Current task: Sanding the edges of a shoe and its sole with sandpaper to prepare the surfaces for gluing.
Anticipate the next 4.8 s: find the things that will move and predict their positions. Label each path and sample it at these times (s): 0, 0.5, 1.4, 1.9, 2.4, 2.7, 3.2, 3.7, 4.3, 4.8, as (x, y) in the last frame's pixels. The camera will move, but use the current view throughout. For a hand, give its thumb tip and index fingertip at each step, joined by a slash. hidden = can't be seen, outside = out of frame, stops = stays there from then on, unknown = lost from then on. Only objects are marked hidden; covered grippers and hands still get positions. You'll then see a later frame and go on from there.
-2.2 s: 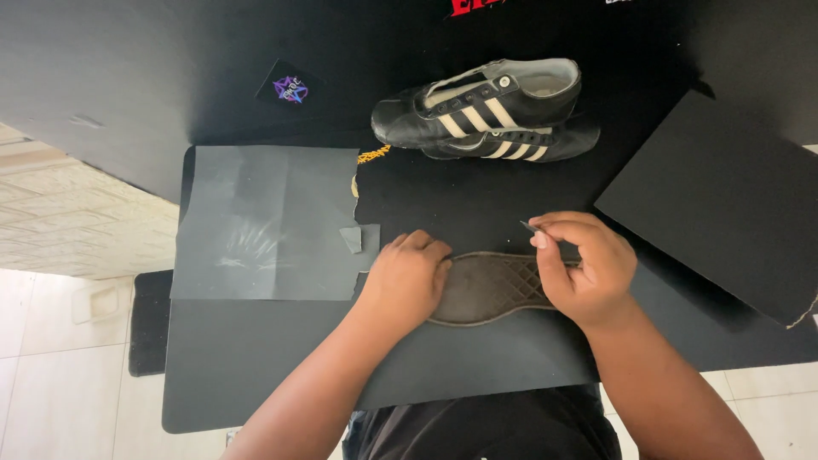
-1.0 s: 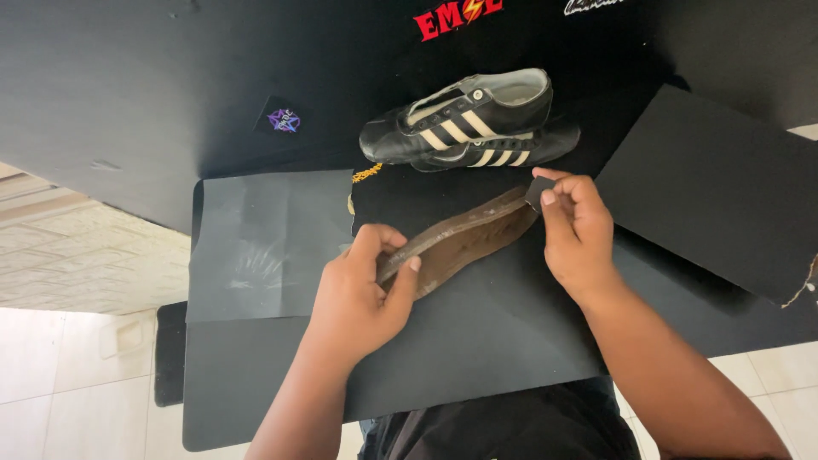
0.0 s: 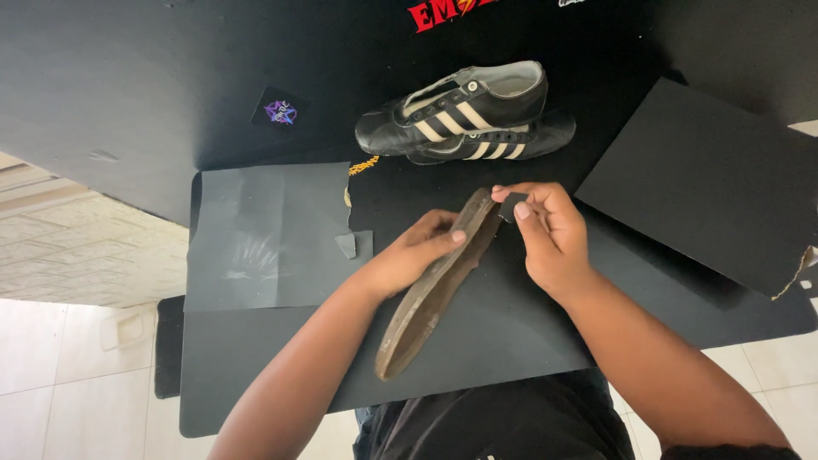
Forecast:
brown shoe sole: (441, 281) (424, 285) (418, 279) stops
small dark sandpaper piece with tan backing: (513, 207) (497, 202) (473, 233) (483, 211) (474, 215) (469, 222) hidden hidden hidden hidden
left hand: (468, 236)/(466, 227) (471, 206)/(475, 204) (459, 196)/(477, 196) (459, 189)/(482, 191) (459, 187)/(478, 190) stops
right hand: (518, 202)/(514, 210) (504, 197)/(504, 204) (480, 236)/(485, 237) (485, 221)/(486, 216) (477, 225)/(477, 220) (474, 227)/(472, 225) (471, 228)/(467, 223) (470, 236)/(466, 231) (465, 249)/(467, 245) (472, 246)/(471, 244)

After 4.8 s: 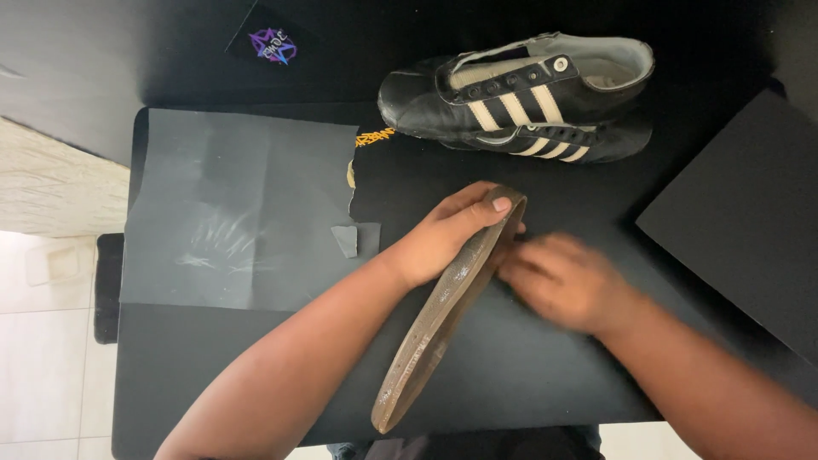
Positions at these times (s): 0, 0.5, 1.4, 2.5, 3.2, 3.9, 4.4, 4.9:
right hand: (509, 275)/(506, 269) (498, 283)/(494, 279) (509, 271)/(504, 264) (502, 291)/(494, 283) (497, 300)/(488, 291) (494, 303)/(486, 290) (505, 291)/(496, 279) (500, 296)/(492, 282)

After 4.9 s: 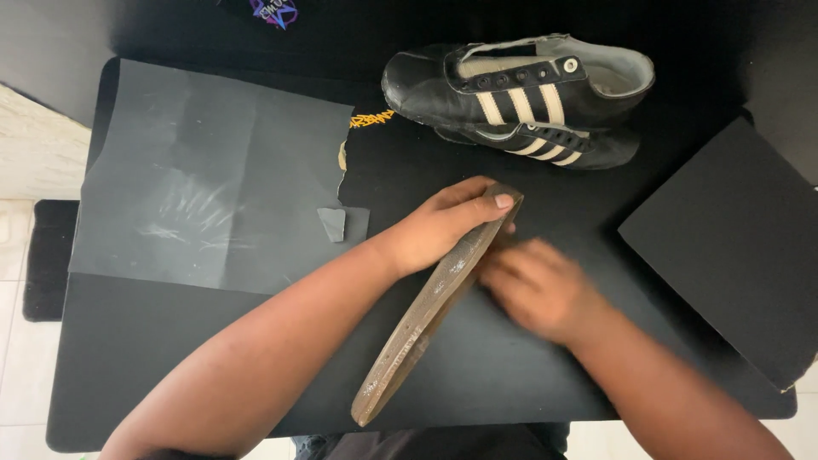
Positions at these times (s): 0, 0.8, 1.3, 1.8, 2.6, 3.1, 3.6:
small dark sandpaper piece with tan backing: hidden hidden hidden hidden hidden (510, 256) (528, 269)
right hand: (491, 292)/(482, 279) (486, 305)/(476, 294) (496, 274)/(488, 265) (490, 314)/(474, 296) (481, 307)/(472, 297) (516, 254)/(512, 251) (534, 256)/(547, 277)

